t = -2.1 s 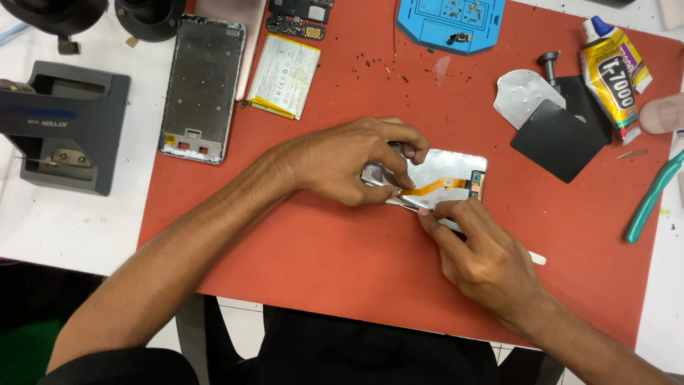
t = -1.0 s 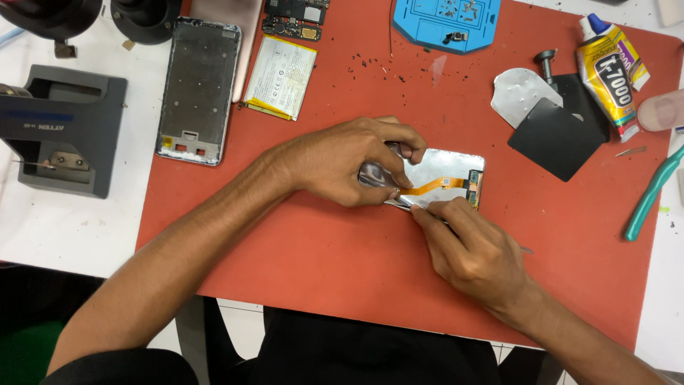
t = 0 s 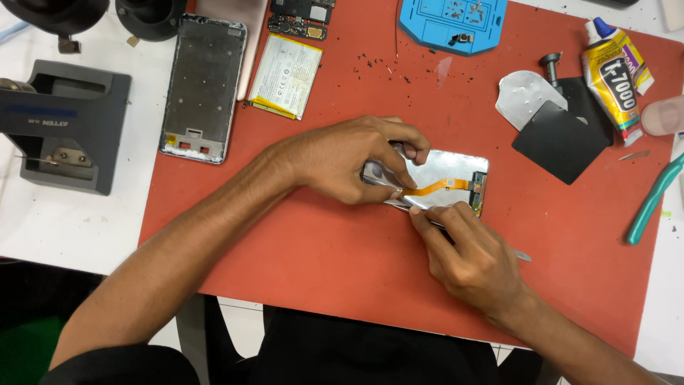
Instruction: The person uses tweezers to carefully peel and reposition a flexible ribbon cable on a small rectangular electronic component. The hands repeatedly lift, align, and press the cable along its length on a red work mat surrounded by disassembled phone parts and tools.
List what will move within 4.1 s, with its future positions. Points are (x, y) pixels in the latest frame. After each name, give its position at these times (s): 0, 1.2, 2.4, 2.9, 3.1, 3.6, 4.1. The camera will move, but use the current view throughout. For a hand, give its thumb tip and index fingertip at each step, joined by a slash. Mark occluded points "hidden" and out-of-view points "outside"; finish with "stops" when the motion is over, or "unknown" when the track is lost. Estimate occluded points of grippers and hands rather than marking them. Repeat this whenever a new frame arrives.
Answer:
metal tweezers: (457, 230) (450, 226) (443, 227) stops
left hand: (394, 195)/(413, 192) (387, 191)/(407, 190) (368, 199)/(401, 195) (371, 196)/(402, 194) (380, 196)/(400, 199) (381, 194)/(399, 199) (376, 190)/(398, 197)
right hand: (427, 218)/(420, 224) (425, 217)/(407, 217) (413, 216)/(401, 215) (412, 219)/(397, 214) (423, 214)/(397, 205) (422, 217)/(398, 205) (412, 218)/(407, 207)

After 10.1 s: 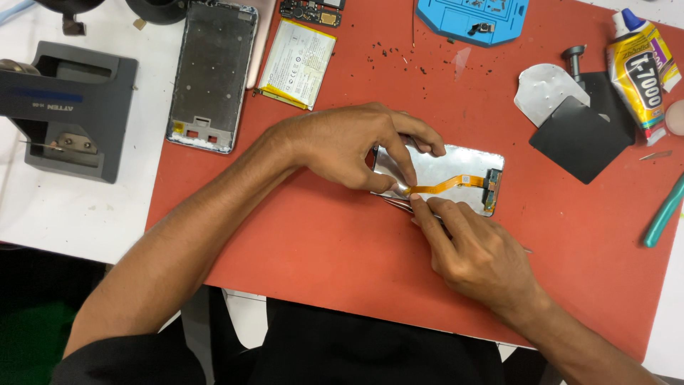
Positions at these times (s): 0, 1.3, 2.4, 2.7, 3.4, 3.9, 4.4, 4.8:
metal tweezers: (457, 225) (453, 225) (456, 223) (457, 218) (460, 219) (462, 214) stops
right hand: (429, 211)/(416, 196) (431, 215)/(415, 199) (418, 211)/(411, 197) (423, 204)/(406, 192) (430, 212)/(410, 205) (424, 206)/(409, 200) (440, 200)/(418, 196) (447, 195)/(437, 197)

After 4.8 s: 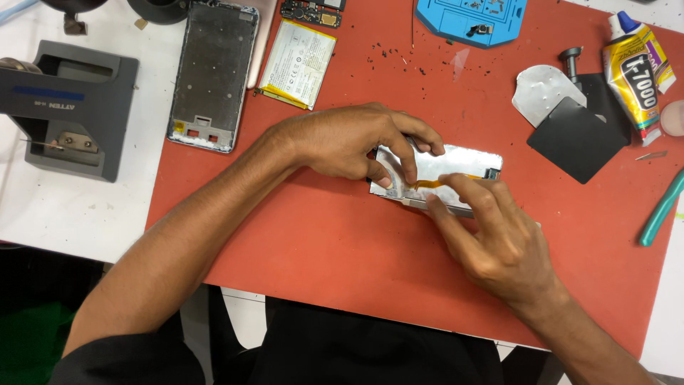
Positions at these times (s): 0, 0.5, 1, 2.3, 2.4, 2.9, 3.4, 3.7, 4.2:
metal tweezers: (462, 212) (463, 208) (461, 216) (478, 198) (488, 193) (507, 201) (509, 185) (504, 194) (476, 212)
orange ribbon cable: (447, 180) (450, 180) (450, 181) (456, 181) (451, 184) (463, 179) (449, 182) stops
left hand: (382, 181)/(410, 189) (382, 178)/(411, 189) (382, 182)/(410, 189) (380, 155)/(411, 181) (385, 151)/(425, 168) (448, 184)/(435, 185) (419, 111)/(411, 120) (409, 76)/(373, 91) (380, 199)/(416, 158)
right hand: (446, 195)/(437, 196) (418, 205)/(433, 189) (445, 202)/(429, 211) (453, 187)/(437, 177) (472, 182)/(454, 173) (460, 185)/(485, 211) (463, 171)/(493, 186) (463, 189)/(465, 159) (439, 198)/(426, 193)

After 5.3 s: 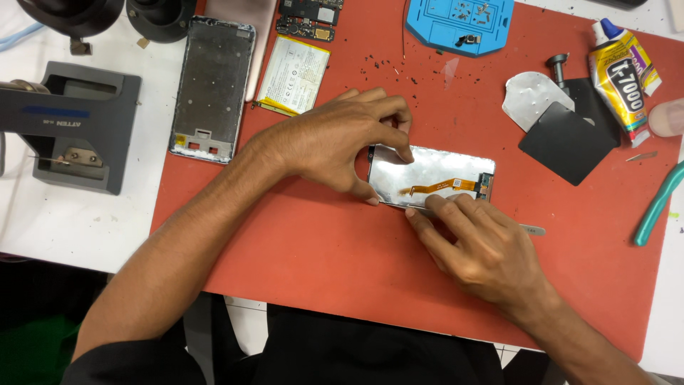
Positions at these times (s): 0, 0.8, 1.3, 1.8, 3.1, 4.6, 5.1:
metal tweezers: (463, 217) (465, 215) (472, 214) (476, 210) (480, 195) (491, 214) (500, 213)
left hand: (377, 202)/(402, 167) (382, 202)/(405, 163) (379, 201)/(404, 163) (380, 200)/(406, 161) (390, 197)/(408, 161) (403, 199)/(398, 161) (402, 203)/(396, 164)
right hand: (423, 211)/(418, 213) (442, 200)/(430, 199) (452, 194)/(446, 205) (459, 195)/(447, 202) (456, 198)/(462, 185) (471, 189)/(468, 206) (494, 193)/(480, 216)

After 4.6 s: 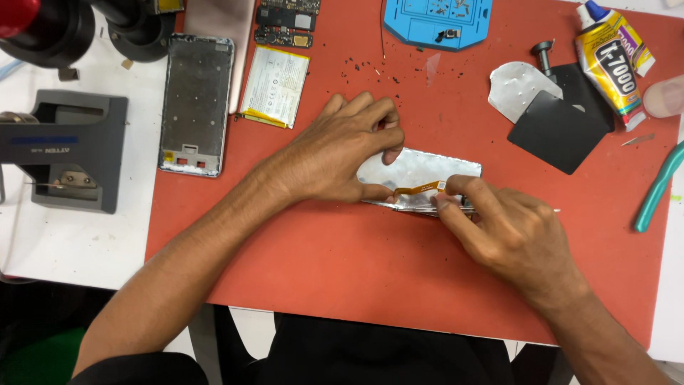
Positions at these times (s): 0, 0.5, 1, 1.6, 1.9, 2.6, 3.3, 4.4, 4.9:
metal tweezers: (478, 211) (487, 209) (491, 211) (496, 214) (493, 197) (495, 195) (501, 191) (502, 198) (508, 205)
left hand: (392, 200)/(382, 163) (391, 204)/(382, 165) (391, 206)/(382, 165) (392, 208)/(382, 165) (392, 206)/(381, 165) (397, 214)/(427, 197) (412, 209)/(425, 189) (410, 207)/(432, 190) (404, 210)/(428, 188)
right hand: (457, 187)/(454, 204) (480, 190)/(467, 214) (484, 191)/(481, 217) (473, 180)/(481, 207) (462, 194)/(457, 177) (447, 209)/(461, 191) (462, 203)/(471, 190) (464, 207)/(481, 203) (464, 209)/(482, 211)

